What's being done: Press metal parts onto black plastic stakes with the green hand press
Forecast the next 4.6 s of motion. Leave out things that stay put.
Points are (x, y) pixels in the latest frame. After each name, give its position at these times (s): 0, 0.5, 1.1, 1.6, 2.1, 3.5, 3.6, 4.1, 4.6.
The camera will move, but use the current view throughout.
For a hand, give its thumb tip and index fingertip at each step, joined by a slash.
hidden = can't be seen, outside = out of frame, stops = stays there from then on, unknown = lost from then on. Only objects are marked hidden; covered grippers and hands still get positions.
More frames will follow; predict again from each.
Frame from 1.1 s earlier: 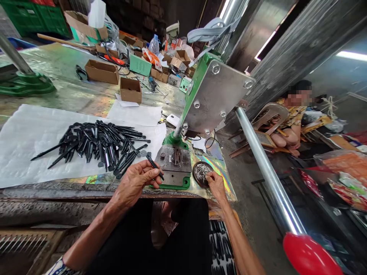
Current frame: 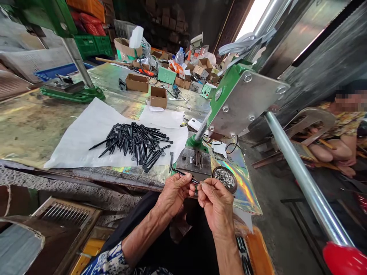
steel press lever with red knob: (310, 186) (310, 186) (310, 186) (310, 186) (310, 186) (280, 176) (278, 175) (255, 167) (260, 159)
black plastic stake: (186, 176) (186, 177) (184, 172) (190, 156) (194, 149) (200, 151) (200, 150) (204, 149) (210, 149)
left hand: (195, 175)/(190, 180) (195, 175)/(191, 181) (197, 173)/(194, 175) (196, 158)/(195, 161) (197, 152)/(195, 155) (199, 156)/(201, 154) (199, 156)/(201, 153) (200, 156)/(204, 152) (204, 155)/(205, 153)
right hand: (203, 182)/(203, 185) (203, 182)/(202, 185) (200, 178)/(200, 184) (197, 166)/(194, 162) (268, 179)/(261, 172) unknown

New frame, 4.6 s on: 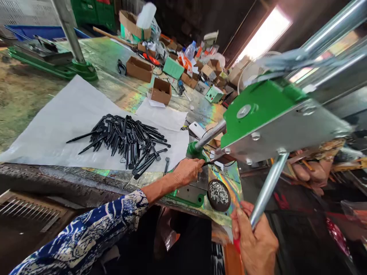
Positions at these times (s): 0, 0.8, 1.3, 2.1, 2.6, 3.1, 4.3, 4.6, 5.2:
steel press lever with red knob: (265, 195) (253, 189) (263, 204) (263, 204) (264, 204) (264, 205) (320, 240) stops
black plastic stake: (206, 163) (199, 163) (200, 165) (165, 157) (161, 170) stops
black plastic stake: hidden hidden hidden hidden hidden (155, 155) (156, 156) (156, 156) (149, 170)
left hand: (199, 169)/(200, 166) (194, 168)/(195, 165) (194, 170)/(195, 166) (168, 166)/(167, 166) (159, 176)/(156, 172) (151, 162)/(156, 161) (152, 164)/(154, 162) (153, 167)/(154, 163) (153, 173)/(152, 171)
right hand: (236, 204)/(239, 202) (230, 203)/(231, 200) (240, 218)/(240, 207) (240, 221)/(239, 209) (240, 222)/(240, 210) (241, 222)/(239, 210) (217, 199)/(213, 198) (216, 198)/(212, 197) (218, 198)/(216, 198)

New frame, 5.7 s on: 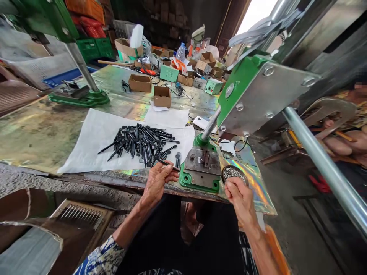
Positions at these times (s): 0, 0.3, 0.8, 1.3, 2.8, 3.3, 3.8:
steel press lever with red knob: (335, 182) (335, 182) (335, 182) (335, 182) (335, 182) (348, 191) hidden
black plastic stake: (169, 166) (184, 175) (186, 177) (185, 177) (202, 148) (203, 148) (207, 149)
left hand: (176, 165)/(172, 164) (191, 177)/(188, 176) (194, 180)/(190, 178) (191, 179)/(189, 178) (204, 152)/(205, 153) (204, 152)/(206, 152) (206, 154)/(208, 154)
right hand: (228, 181)/(227, 184) (204, 185)/(202, 190) (203, 187)/(201, 193) (200, 187)/(198, 194) (242, 175)/(239, 167) (340, 185)/(307, 177) unknown

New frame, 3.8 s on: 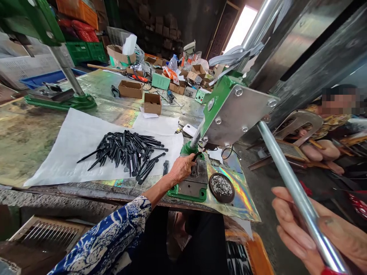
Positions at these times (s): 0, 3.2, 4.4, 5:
black plastic stake: (194, 157) (158, 167) (161, 171) (161, 171)
black plastic stake: hidden hidden (160, 151) (153, 161)
left hand: (193, 163)/(195, 163) (159, 173)/(159, 174) (159, 153)/(159, 153) (152, 162)/(151, 158)

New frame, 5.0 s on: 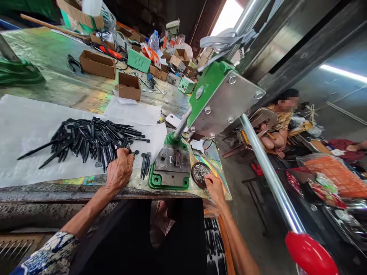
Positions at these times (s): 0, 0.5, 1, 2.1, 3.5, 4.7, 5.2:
steel press lever with red knob: (275, 183) (275, 183) (275, 183) (275, 183) (275, 183) (275, 183) (264, 180)
black plastic stake: (132, 154) (132, 156) (132, 157) (152, 173) (159, 183) (174, 147) (174, 147)
small metal pin: hidden hidden hidden (204, 179) (171, 192) hidden hidden
left hand: (131, 155)/(129, 151) (133, 162)/(132, 160) (133, 164)/(133, 162) (163, 177)/(160, 180) (167, 182)/(163, 183) (175, 153)/(176, 155) (175, 153)/(177, 155)
right hand: (205, 178)/(203, 179) (204, 179)/(202, 179) (205, 178)/(203, 180) (205, 177)/(206, 177) (173, 191)/(176, 190) (229, 176)/(226, 171) unknown

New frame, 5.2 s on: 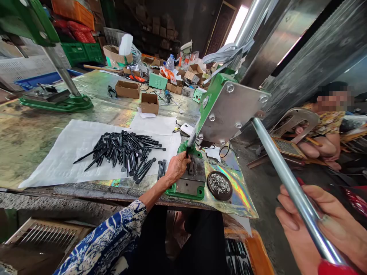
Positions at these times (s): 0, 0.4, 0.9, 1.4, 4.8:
steel press lever with red knob: (281, 189) (269, 186) (254, 182) (240, 170) (290, 189)
black plastic stake: (188, 154) (192, 157) (196, 156) (197, 156) (159, 172)
left hand: (188, 160)/(191, 162) (190, 162)/(192, 164) (192, 164)/(195, 163) (191, 164)/(194, 161) (143, 177)/(149, 175)

